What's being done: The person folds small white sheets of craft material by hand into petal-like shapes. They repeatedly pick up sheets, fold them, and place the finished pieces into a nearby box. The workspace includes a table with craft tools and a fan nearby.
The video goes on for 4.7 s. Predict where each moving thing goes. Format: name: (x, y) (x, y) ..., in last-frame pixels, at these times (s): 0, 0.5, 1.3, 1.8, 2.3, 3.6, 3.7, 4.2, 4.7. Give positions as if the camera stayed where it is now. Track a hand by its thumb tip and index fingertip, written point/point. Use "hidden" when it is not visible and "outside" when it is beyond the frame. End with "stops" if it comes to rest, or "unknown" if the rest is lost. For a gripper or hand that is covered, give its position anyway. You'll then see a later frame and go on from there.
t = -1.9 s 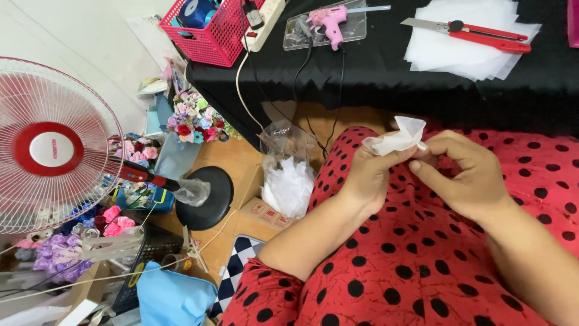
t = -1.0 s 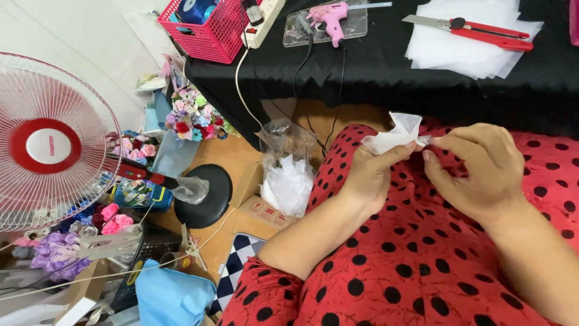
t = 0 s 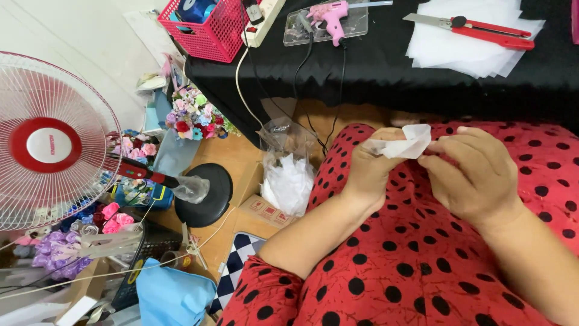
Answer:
folded white sheet petal: (405, 145) (411, 165) (397, 135) (413, 144) (394, 132) (284, 153) (285, 149) hidden hidden
left hand: (414, 151)/(405, 139) (421, 165)/(423, 151) (411, 144)/(407, 135) (421, 154)/(415, 143) (398, 148)/(393, 127) (263, 156)/(260, 147) (265, 157)/(263, 150) (276, 153)/(273, 147) (367, 164)/(359, 132)
right hand: (431, 156)/(424, 158) (441, 155)/(440, 151) (421, 150)/(428, 140) (432, 146)/(436, 148) (408, 151)/(410, 147) (296, 155)/(290, 155) (299, 154)/(292, 153) (313, 172)/(308, 160) (391, 176)/(380, 129)

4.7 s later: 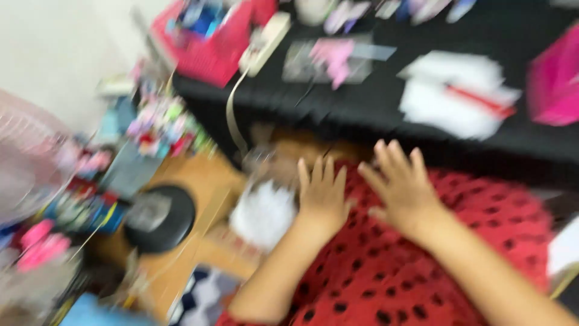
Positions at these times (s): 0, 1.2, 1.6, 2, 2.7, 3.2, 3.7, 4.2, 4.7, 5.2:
thin white square sheet: hidden hidden hidden hidden (404, 91) (400, 91) (403, 75) (374, 132) (406, 152) (417, 163)
left hand: (352, 203)/(343, 171) (521, 247)/(565, 203) (549, 224)/(559, 202) (432, 215)/(435, 165) (392, 196)/(379, 155) (386, 199)/(373, 158) (393, 197)/(381, 160) (316, 120)/(374, 111) (344, 123)/(413, 124) (422, 180)/(409, 122)
right hand: (372, 215)/(363, 170) outside (533, 238)/outside (470, 182)/(485, 146) (398, 107)/(394, 98) (409, 87)/(415, 80) (423, 67)/(423, 65) (374, 161)/(376, 154) (425, 148)/(427, 144) (424, 158)/(453, 127)

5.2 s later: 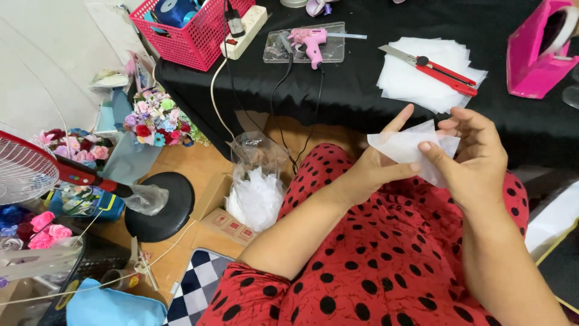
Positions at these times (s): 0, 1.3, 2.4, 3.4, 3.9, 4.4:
thin white square sheet: (414, 149) (420, 150) (416, 156) (428, 163) (436, 173) (437, 165)
left hand: (416, 165)/(409, 108) (412, 162)/(425, 140) (411, 163)/(405, 144) (426, 185)/(421, 154) (437, 185)/(436, 176) (428, 176)/(425, 172)
right hand: (423, 144)/(455, 112) (415, 176)/(422, 149) (421, 180)/(436, 173) (440, 185)/(485, 174) (434, 186)/(467, 171) (434, 182)/(442, 170)

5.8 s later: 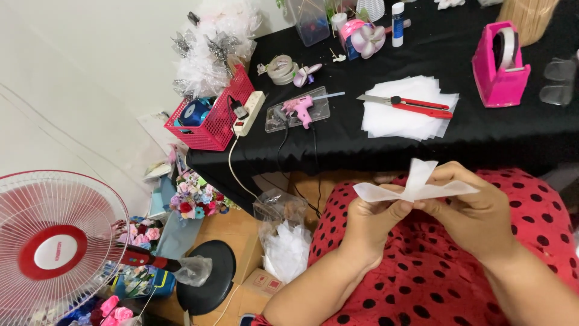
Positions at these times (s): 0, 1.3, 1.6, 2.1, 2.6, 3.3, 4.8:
thin white square sheet: (415, 186) (400, 189) (398, 193) (406, 196) (387, 175) (399, 186) (371, 172)
left hand: (410, 204)/(408, 194) (408, 203)/(398, 193) (415, 209)/(408, 197) (410, 217)/(408, 204) (396, 187)/(393, 180) (407, 207)/(401, 195) (382, 188)/(374, 183)
right hand: (415, 201)/(415, 192) (416, 194)/(417, 194) (415, 200)/(412, 199) (416, 214)/(407, 212) (402, 192)/(409, 190) (412, 205)/(402, 204) (516, 56)/(524, 69)

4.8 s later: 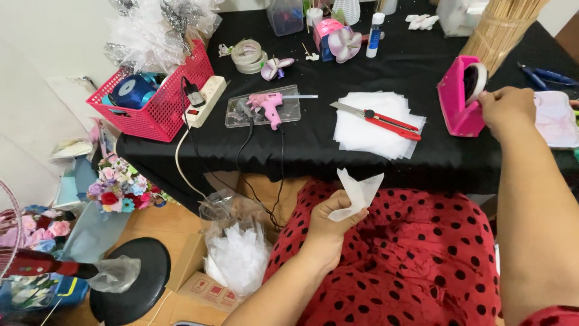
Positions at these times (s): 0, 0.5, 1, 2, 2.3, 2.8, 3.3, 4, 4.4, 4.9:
thin white square sheet: (357, 194) (357, 190) (360, 191) (350, 190) (344, 189) (382, 209) (386, 215) (401, 226) (391, 225) (402, 243)
small strip of clear tape: hidden hidden (480, 103) (481, 99) (462, 137) (402, 250) (406, 256) hidden hidden hidden
left hand: (366, 212)/(359, 206) (365, 208)/(358, 204) (369, 210)/(363, 199) (360, 208)/(355, 200) (355, 206)/(351, 200) (387, 233)/(383, 221) (392, 240)/(391, 226) (402, 252)/(401, 240) (395, 248)/(391, 236) (401, 256)/(402, 245)
right hand: (482, 92)/(485, 105) (486, 94)/(479, 105) (491, 108)/(490, 108) (484, 110)/(486, 108) (474, 112)/(473, 114) (413, 259)/(409, 259) (416, 263)/(418, 269) (411, 250)/(416, 256) (413, 247)/(401, 245) (406, 250)/(398, 248)

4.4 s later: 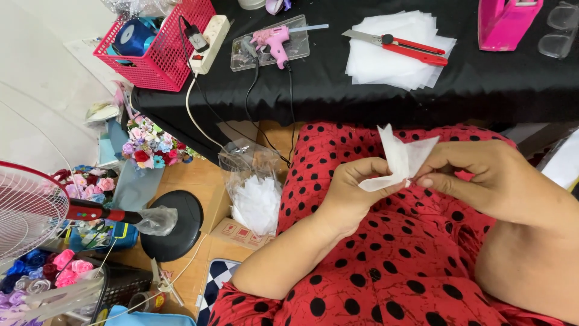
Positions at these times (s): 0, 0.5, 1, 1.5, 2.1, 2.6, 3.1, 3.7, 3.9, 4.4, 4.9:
thin white square sheet: (401, 161) (412, 180) (427, 153) (417, 152) (410, 160) (405, 157) (391, 144) (393, 151) (407, 143) (426, 136) (416, 155)
left hand: (404, 185)/(400, 173) (409, 193)/(411, 181) (403, 177)/(383, 164) (397, 165)/(394, 159) (391, 174)/(396, 171) (394, 163)/(391, 159) (393, 169)/(396, 164) (396, 174)/(398, 162) (396, 169)/(391, 163) (400, 174)/(400, 162) (397, 173)/(397, 176)
right hand: (423, 183)/(410, 182) (417, 188)/(408, 186) (416, 181)/(417, 177) (403, 166)/(410, 155) (415, 178)/(414, 163) (408, 166)/(411, 158) (410, 174)/(408, 158) (410, 175)/(412, 163) (407, 170)/(418, 165) (416, 159)/(425, 156) (412, 171)/(409, 165)

